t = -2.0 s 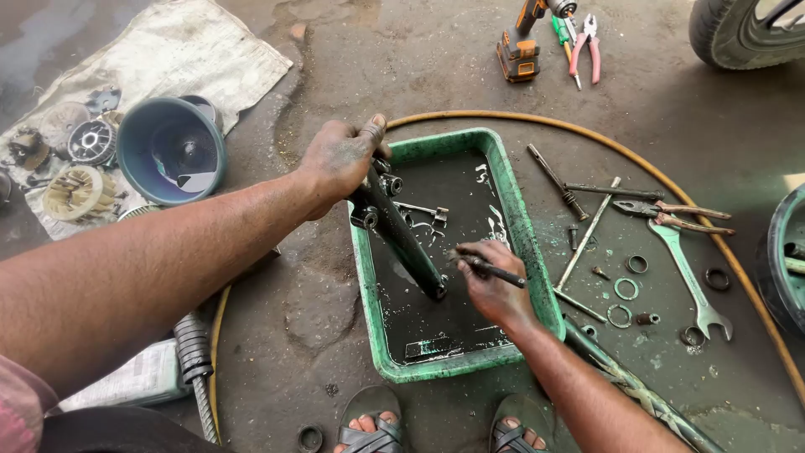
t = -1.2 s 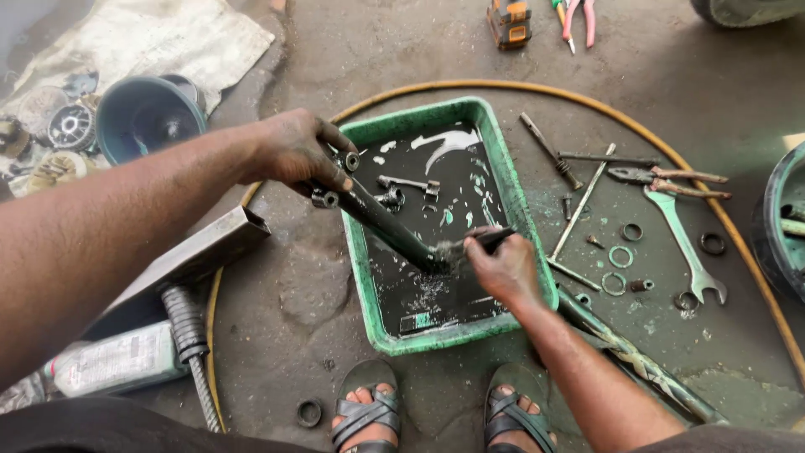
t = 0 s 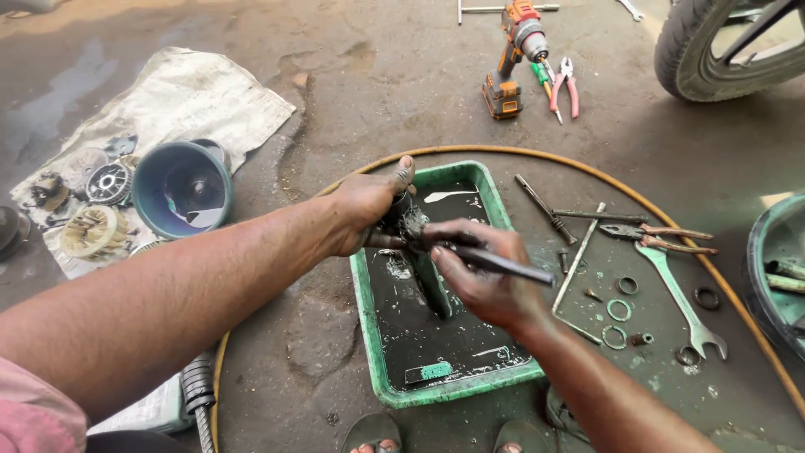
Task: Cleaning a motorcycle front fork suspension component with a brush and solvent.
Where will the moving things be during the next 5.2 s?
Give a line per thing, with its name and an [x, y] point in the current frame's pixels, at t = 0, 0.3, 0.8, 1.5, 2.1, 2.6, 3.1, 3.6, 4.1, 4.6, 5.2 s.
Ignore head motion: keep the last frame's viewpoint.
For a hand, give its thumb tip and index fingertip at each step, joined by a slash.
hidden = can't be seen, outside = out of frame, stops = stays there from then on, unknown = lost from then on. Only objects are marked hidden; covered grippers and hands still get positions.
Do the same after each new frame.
black motorcycle fork tube: [420, 264] [397, 251] [392, 240] [404, 263] [406, 257] [415, 256] [419, 270] [420, 271] [421, 277] [420, 273] [420, 263]
black-handled cleaning brush: [472, 255] [431, 266] [436, 278] [465, 218] [480, 280] [532, 217] [454, 167] [427, 182] [431, 198] [426, 206] [503, 169]
left hand: [409, 160]/[419, 197] [406, 156]/[390, 197] [391, 167]/[383, 197] [410, 197]/[412, 223] [389, 172]/[393, 203] [400, 185]/[416, 208] [433, 237]/[445, 240] [426, 274]/[454, 234] [428, 284]/[451, 248] [423, 279]/[441, 242] [416, 271]/[439, 232]
right hand: [438, 253]/[430, 234] [406, 256]/[400, 233] [408, 270]/[406, 249] [415, 232]/[413, 217] [460, 288]/[462, 270] [505, 218]/[500, 207] [427, 198]/[420, 192] [399, 196]/[410, 194] [416, 190]/[415, 174] [419, 200]/[423, 183] [567, 103]/[562, 128]

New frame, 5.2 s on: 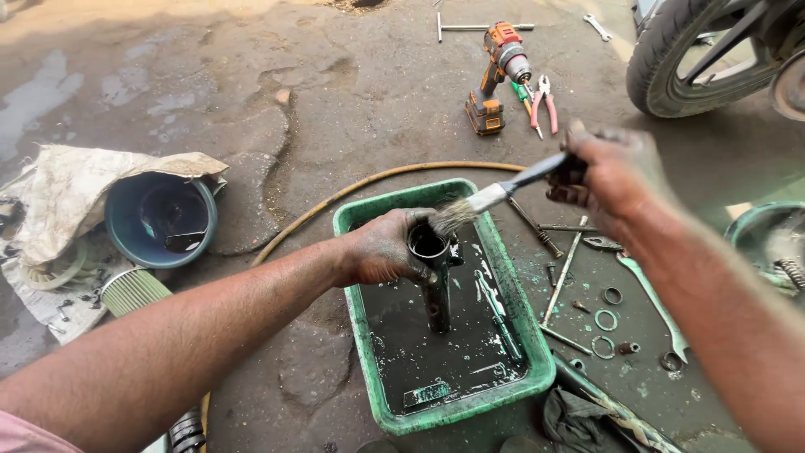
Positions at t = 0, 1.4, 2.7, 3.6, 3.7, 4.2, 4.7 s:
black motorcycle fork tube: [435, 279] [428, 285] [425, 284] [410, 268] [418, 268] [411, 261] [426, 270]
black-handled cleaning brush: [509, 187] [525, 220] [481, 274] [466, 291] [483, 288] [475, 292] [475, 339]
left hand: [432, 287]/[453, 249] [423, 290]/[440, 249] [399, 276]/[399, 243] [409, 209]/[400, 228] [411, 205]/[399, 222] [406, 200]/[397, 219] [411, 213]/[402, 216]
right hand: [570, 126]/[565, 149] [471, 240]/[467, 224] [463, 271]/[457, 253] [448, 292]/[441, 279] [454, 287]/[448, 273] [441, 288]/[436, 268] [466, 347]/[464, 334]

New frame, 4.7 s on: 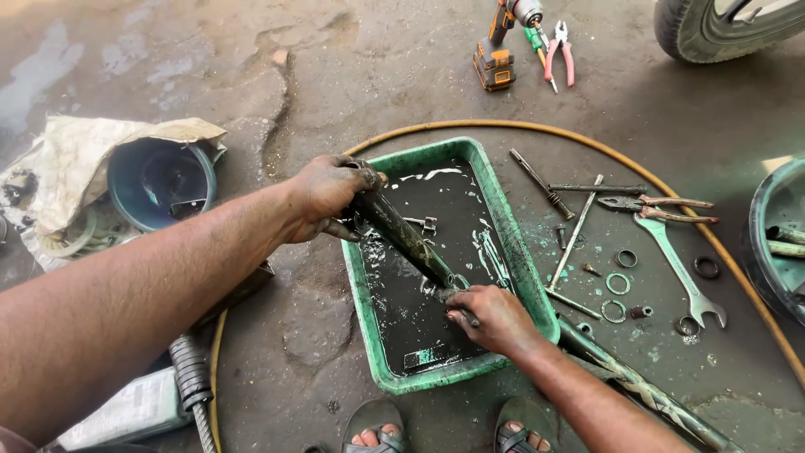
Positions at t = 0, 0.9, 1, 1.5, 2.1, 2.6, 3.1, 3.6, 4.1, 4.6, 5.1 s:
black motorcycle fork tube: [402, 235] [409, 243] [411, 241] [402, 252] [412, 257] [410, 255] [398, 253] [407, 263] stops
black-handled cleaning brush: [462, 306] [490, 277] [495, 261] [490, 278] [490, 273] [493, 275] [496, 289] [489, 292] [486, 301] [461, 242] [484, 270]
left hand: [384, 177]/[378, 180] [385, 198]/[374, 199] [382, 203]/[371, 202] [336, 242]/[366, 210] [375, 244]/[382, 231] [380, 245]/[392, 188] [365, 249]/[382, 190] [373, 248]/[380, 196] [372, 258]/[390, 203] [377, 257]/[401, 202] [371, 255]/[396, 200]
right hand: [452, 314]/[451, 300] [475, 270]/[476, 264] [479, 270]/[480, 260] [477, 278]/[478, 274] [477, 277]/[479, 269] [478, 279]/[476, 273] [484, 287]/[487, 282] [483, 299]/[477, 286] [484, 302]/[481, 296] [446, 243]/[436, 233] [471, 270]/[468, 260]

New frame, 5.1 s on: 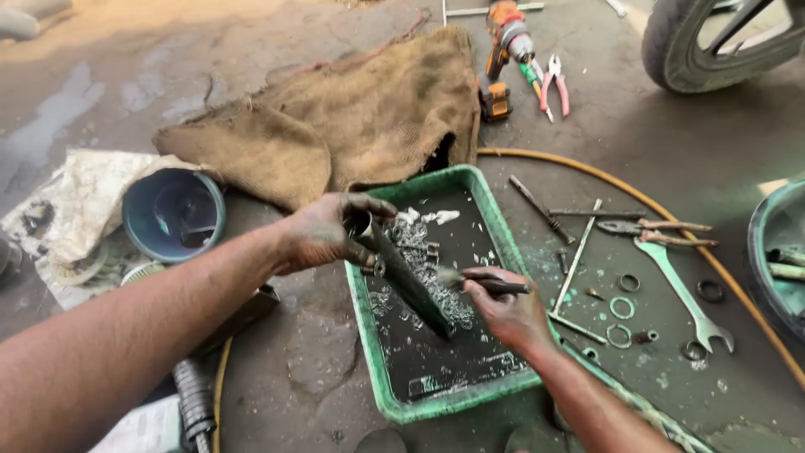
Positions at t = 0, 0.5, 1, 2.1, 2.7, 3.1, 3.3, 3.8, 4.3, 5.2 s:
black motorcycle fork tube: [402, 279] [421, 283] [451, 293] [434, 291] [428, 286] [428, 285] [428, 276] [422, 271] [419, 273] [419, 278]
black-handled cleaning brush: [481, 283] [523, 233] [465, 225] [463, 190] [468, 165] [484, 207] [501, 244] [512, 277] [508, 269] [467, 263]
left hand: [371, 267]/[395, 216] [412, 283]/[434, 234] [460, 285]/[464, 263] [442, 287]/[461, 255] [421, 272]/[448, 232] [423, 251]/[435, 209] [406, 241]/[419, 199] [388, 247]/[404, 199] [393, 244]/[395, 209] [389, 241]/[387, 205]
right hand: [468, 284]/[465, 274] [507, 246]/[500, 232] [464, 259]/[453, 247] [469, 169]/[473, 161] [490, 129]/[497, 128] [532, 183]/[534, 175] [544, 230]/[542, 231] [544, 269]/[544, 268] [505, 279]/[501, 271] [471, 264]/[462, 251]

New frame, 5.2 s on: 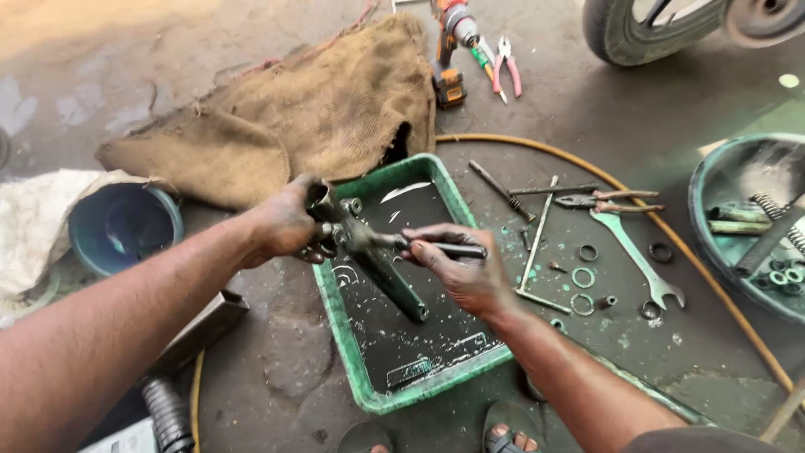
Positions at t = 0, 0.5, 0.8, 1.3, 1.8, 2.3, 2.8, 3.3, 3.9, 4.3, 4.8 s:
black motorcycle fork tube: [374, 264] [373, 263] [371, 265] [362, 261] [366, 260] [364, 267] [371, 271] [371, 263] [361, 260] [351, 264] [349, 265]
black-handled cleaning brush: [415, 244] [466, 270] [453, 297] [468, 296] [487, 278] [477, 291] [472, 297] [482, 284] [463, 268] [357, 145] [325, 192]
left hand: [339, 231]/[336, 196] [332, 242]/[337, 207] [331, 245]/[336, 209] [306, 243]/[313, 216] [305, 237]/[312, 230] [307, 221]/[300, 233] [325, 217]/[292, 237] [305, 214]/[311, 261] [328, 218]/[320, 232] [345, 253]/[334, 219] [366, 267]/[356, 233]
right hand: [418, 245]/[410, 233] [455, 278]/[454, 268] [444, 294]/[444, 291] [473, 287]/[468, 287] [483, 282]/[482, 281] [465, 295]/[465, 288] [469, 300]/[467, 286] [477, 286]/[470, 287] [456, 275]/[454, 265] [347, 160]/[337, 148] [322, 217]/[316, 203]

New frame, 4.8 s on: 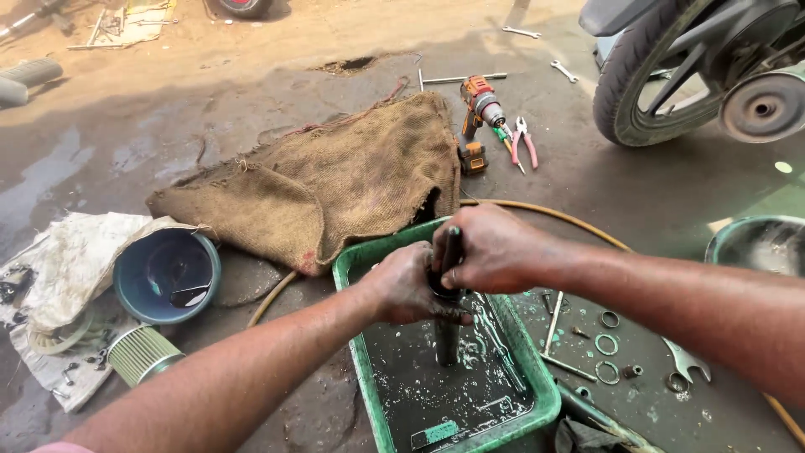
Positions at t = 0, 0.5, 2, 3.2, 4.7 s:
black-handled cleaning brush: [450, 258] [455, 262] [559, 194] [570, 232] [470, 239]
left hand: [467, 324]/[449, 291] [469, 321]/[470, 290] [453, 330]/[462, 292] [467, 326]/[476, 299] [462, 322]/[475, 288]
right hand: [449, 279]/[439, 266] [457, 274]/[441, 257] [599, 156]/[602, 148] [562, 234]/[550, 222] [466, 219]/[469, 212]

